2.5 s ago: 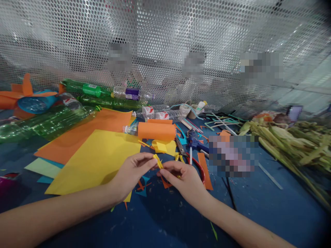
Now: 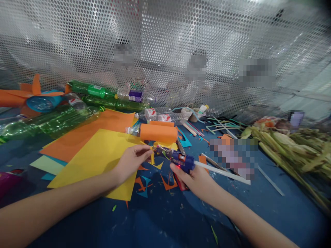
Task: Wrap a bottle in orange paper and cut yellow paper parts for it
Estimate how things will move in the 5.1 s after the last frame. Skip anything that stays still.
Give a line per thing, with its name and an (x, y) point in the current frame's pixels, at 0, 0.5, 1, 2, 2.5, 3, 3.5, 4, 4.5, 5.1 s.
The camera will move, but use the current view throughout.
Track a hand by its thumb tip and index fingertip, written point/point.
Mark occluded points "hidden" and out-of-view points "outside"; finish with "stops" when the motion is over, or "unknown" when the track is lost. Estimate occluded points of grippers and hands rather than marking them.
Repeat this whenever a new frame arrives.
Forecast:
narrow folded yellow paper strip: (153, 156) (153, 157) (153, 157) (151, 154) (150, 152) (149, 152) (151, 154) (151, 154) (151, 154) (160, 164)
blue hot glue gun: (181, 161) (181, 162) (181, 163) (178, 165) (177, 166) (193, 158) (202, 153) (207, 166) (207, 166) (209, 164)
left hand: (153, 151)/(153, 152) (154, 152)/(154, 155) (155, 152)/(155, 154) (152, 149)/(154, 148) (150, 147)/(152, 144) (149, 146)/(151, 145) (151, 149)/(152, 147) (151, 150)/(153, 148) (152, 149)/(153, 148) (160, 160)/(162, 159)

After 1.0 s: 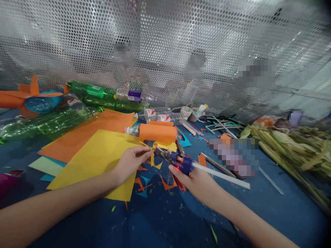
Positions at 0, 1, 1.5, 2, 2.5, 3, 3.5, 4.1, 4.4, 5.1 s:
narrow folded yellow paper strip: (153, 157) (151, 154) (149, 152) (148, 152) (150, 154) (150, 154) (151, 154) (159, 164) (162, 168) (163, 168)
blue hot glue gun: (180, 163) (178, 165) (176, 166) (192, 158) (202, 152) (207, 165) stops
left hand: (154, 152)/(154, 154) (151, 149)/(153, 148) (149, 147)/(152, 144) (148, 146)/(150, 145) (150, 149)/(151, 147) (150, 150)/(152, 148) (151, 149)/(152, 148) (159, 160)/(161, 159) (162, 165)/(163, 165) (161, 165)/(163, 166)

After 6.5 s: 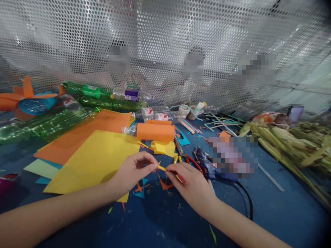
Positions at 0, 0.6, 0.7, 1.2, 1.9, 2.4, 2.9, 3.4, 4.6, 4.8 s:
narrow folded yellow paper strip: (162, 168) (162, 171) (162, 171) (163, 166) (163, 165) (178, 151) (169, 157) (180, 143) (159, 191) (160, 192)
yellow paper piece with rounded end: (164, 149) (164, 149) (164, 149) (164, 149) (164, 149) (164, 149) (164, 149) (167, 149) (157, 171) (159, 175)
left hand: (157, 165)/(156, 166) (158, 169)/(160, 171) (158, 169)/(161, 171) (156, 166)/(158, 168) (156, 163)/(158, 165) (156, 152)/(164, 148) (164, 154)/(167, 158) (160, 155)/(166, 149) (154, 187)/(158, 184) (155, 193)/(158, 194)
right hand: (169, 173)/(166, 174) (168, 173)/(165, 173) (168, 173)/(165, 173) (172, 169)/(177, 173) (171, 168)/(173, 171) (182, 155)/(182, 156) (176, 160)/(174, 160) (185, 148)/(182, 148) (165, 188)/(163, 189) (167, 191)/(164, 191)

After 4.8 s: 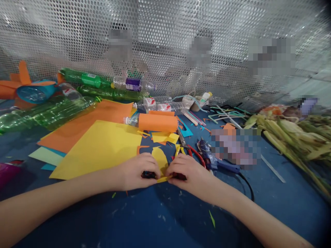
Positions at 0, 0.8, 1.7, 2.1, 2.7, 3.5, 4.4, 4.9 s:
narrow folded yellow paper strip: (162, 180) (166, 179) (164, 165) (152, 140) (135, 130) hidden (163, 153) (168, 168)
scissors with red and yellow handles: (185, 149) (185, 149) (185, 149) (185, 149) (185, 149) (186, 152) (198, 148) (191, 153)
thin yellow paper stick: (143, 134) (143, 134) (143, 134) (143, 134) (143, 134) (146, 135) (164, 151) (167, 167)
left hand: (158, 181)/(160, 182) (156, 180)/(162, 182) (158, 167)/(161, 167) (152, 147)/(152, 146) (138, 131)/(137, 132) (140, 135)/(145, 136) (167, 156)/(170, 158) (172, 170)/(176, 174)
right hand: (169, 180)/(167, 179) (174, 176)/(173, 178) (190, 153)/(192, 156) (200, 147)/(196, 150) (192, 147)/(189, 148) (189, 158)/(194, 163) (174, 162)/(188, 156) (173, 164)/(185, 159)

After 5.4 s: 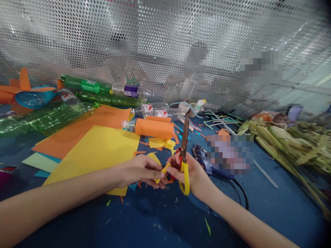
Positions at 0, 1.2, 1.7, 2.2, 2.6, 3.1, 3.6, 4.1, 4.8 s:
narrow folded yellow paper strip: (163, 173) (154, 152) (156, 154) (154, 154) (150, 151) (152, 152) (161, 172) (163, 181) (166, 193)
scissors with red and yellow handles: (184, 158) (180, 170) (180, 170) (180, 170) (185, 157) (174, 156) (174, 153) stops
yellow paper piece with rounded end: (154, 160) (154, 160) (154, 160) (154, 160) (154, 160) (154, 160) (154, 160) (154, 160) (158, 167)
thin yellow paper stick: (162, 173) (153, 153) (153, 156) (152, 156) (149, 152) (151, 152) (160, 170) (147, 152) (144, 152)
left hand: (167, 176)/(169, 180) (159, 152)/(161, 157) (158, 155)/(160, 162) (157, 156)/(159, 161) (153, 151)/(155, 155) (152, 157)/(154, 153) (159, 179)/(157, 171) (147, 152)/(149, 151) (158, 185)/(163, 185)
right hand: (167, 168)/(178, 164) (174, 184)/(175, 180) (172, 182)/(174, 180) (172, 182)/(178, 183) (177, 159)/(186, 172) (177, 159)/(182, 158) (166, 175)/(166, 175) (167, 180)/(164, 181) (179, 183)/(176, 182)

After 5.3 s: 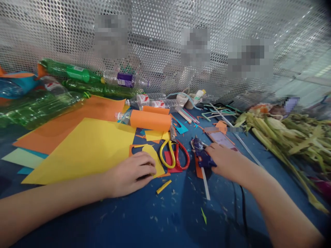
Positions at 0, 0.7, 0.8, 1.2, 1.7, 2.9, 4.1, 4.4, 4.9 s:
blue hot glue gun: (203, 155) (185, 159) (181, 160) (172, 167) (172, 167) (184, 159) (165, 152) (158, 152) (159, 153)
yellow paper piece with rounded end: (155, 160) (149, 158) (148, 158) (147, 156) (146, 156) (148, 159) (152, 175) stops
left hand: (152, 176)/(157, 178) (145, 166)/(151, 172) (144, 165)/(151, 172) (143, 166)/(152, 171) (144, 167)/(150, 173) (149, 178)/(152, 167) (161, 208)/(154, 172) stops
right hand: (215, 165)/(206, 157) (186, 168)/(189, 182) (183, 168)/(191, 189) (175, 177)/(185, 195) (174, 176)/(187, 195) (184, 169)/(197, 188) (164, 158)/(171, 178) (160, 159)/(168, 178) (161, 161)/(168, 178)

